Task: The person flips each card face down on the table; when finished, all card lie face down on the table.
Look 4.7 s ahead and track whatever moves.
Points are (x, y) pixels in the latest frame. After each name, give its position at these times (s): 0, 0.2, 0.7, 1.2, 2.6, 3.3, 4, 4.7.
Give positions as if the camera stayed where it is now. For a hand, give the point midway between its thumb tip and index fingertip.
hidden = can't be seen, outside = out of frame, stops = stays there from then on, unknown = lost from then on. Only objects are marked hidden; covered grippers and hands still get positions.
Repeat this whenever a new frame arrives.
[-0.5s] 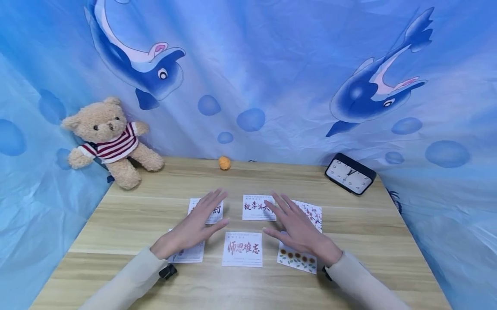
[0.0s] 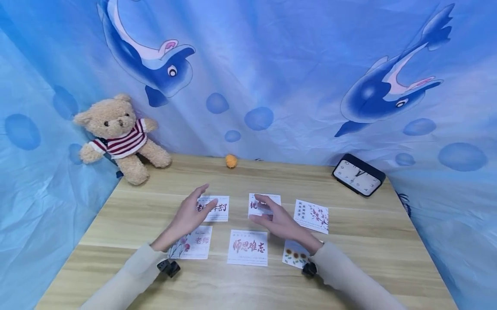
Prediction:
white card with red calligraphy 老师您辛苦了: (212, 208) (212, 208) (212, 208) (209, 208) (214, 201) (215, 198) (220, 200) (222, 203)
left hand: (206, 193) (200, 193) (193, 200) (193, 203) (204, 198) (196, 196) (197, 201) (200, 204)
right hand: (248, 207) (240, 210) (226, 212) (224, 210) (219, 199) (222, 205) (231, 201) (233, 205)

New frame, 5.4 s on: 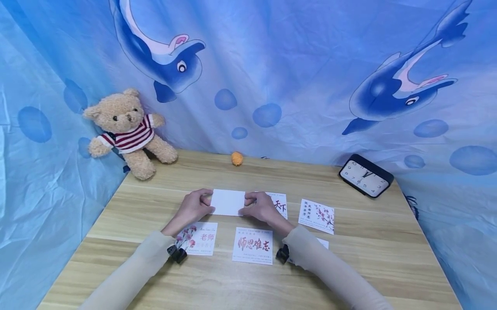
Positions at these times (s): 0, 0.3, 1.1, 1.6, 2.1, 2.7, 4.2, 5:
left hand: (206, 201) (206, 197) (231, 190) (244, 195) (252, 201) (255, 202) (256, 203) (256, 196)
right hand: (237, 205) (241, 202) (266, 198) (281, 199) (289, 202) (287, 204) (286, 200) (284, 191)

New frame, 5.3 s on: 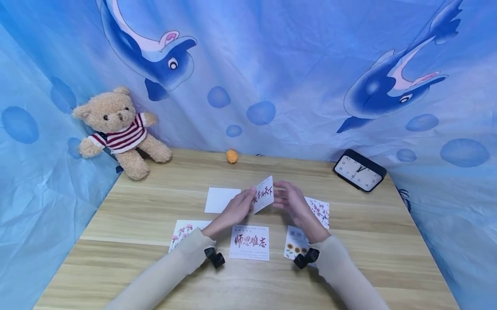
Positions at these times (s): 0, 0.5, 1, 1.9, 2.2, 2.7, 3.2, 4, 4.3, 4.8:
white card with red calligraphy 桃李满天下: (263, 195) (262, 195) (260, 196) (264, 198) (266, 200) (268, 201) stops
left hand: (251, 193) (256, 193) (250, 190) (245, 194) (247, 197) (248, 199) (248, 198) (256, 194) (269, 197) (286, 202)
right hand: (273, 185) (261, 193) (261, 196) (275, 197) (279, 198) (279, 199) (279, 196) (297, 196) (310, 200) (323, 203)

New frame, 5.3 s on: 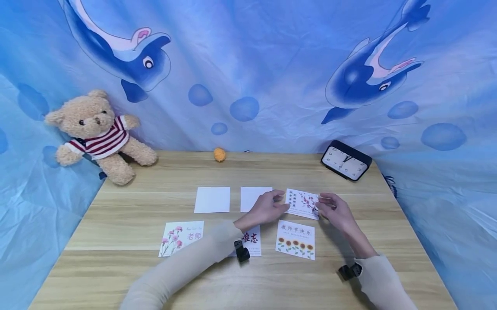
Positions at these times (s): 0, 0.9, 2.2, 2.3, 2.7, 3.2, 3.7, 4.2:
white card with red plum blossoms: (302, 204) (303, 204) (299, 195) (299, 194) (296, 196) (296, 195) (297, 198) (299, 198)
left hand: (283, 200) (288, 201) (294, 199) (295, 198) (293, 194) (286, 194) (283, 194) (281, 198)
right hand: (316, 200) (318, 202) (309, 191) (305, 193) (294, 194) (297, 196) (304, 197) (309, 196)

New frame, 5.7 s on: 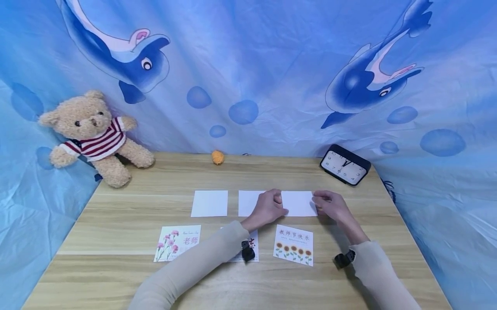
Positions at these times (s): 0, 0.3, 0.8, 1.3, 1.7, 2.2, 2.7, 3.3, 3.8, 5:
left hand: (281, 203) (279, 203) (262, 208) (237, 213) (217, 216) (197, 214) (177, 222) (160, 230) (159, 231) (178, 234)
right hand: (311, 197) (308, 196) (286, 203) (255, 214) (234, 226) (210, 240) (198, 245) (193, 245) (192, 245) (197, 231)

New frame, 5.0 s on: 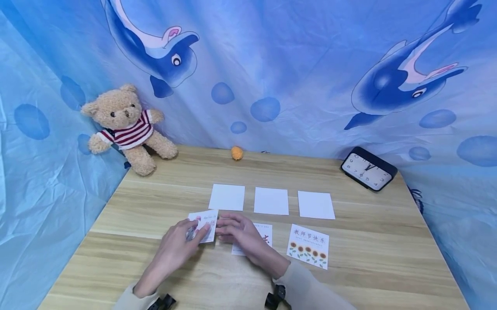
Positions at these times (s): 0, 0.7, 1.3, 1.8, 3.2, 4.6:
left hand: (197, 225) (206, 225) (203, 222) (188, 219) (183, 235) (194, 227)
right hand: (215, 223) (206, 228) (207, 227) (213, 225) (219, 227) (239, 219)

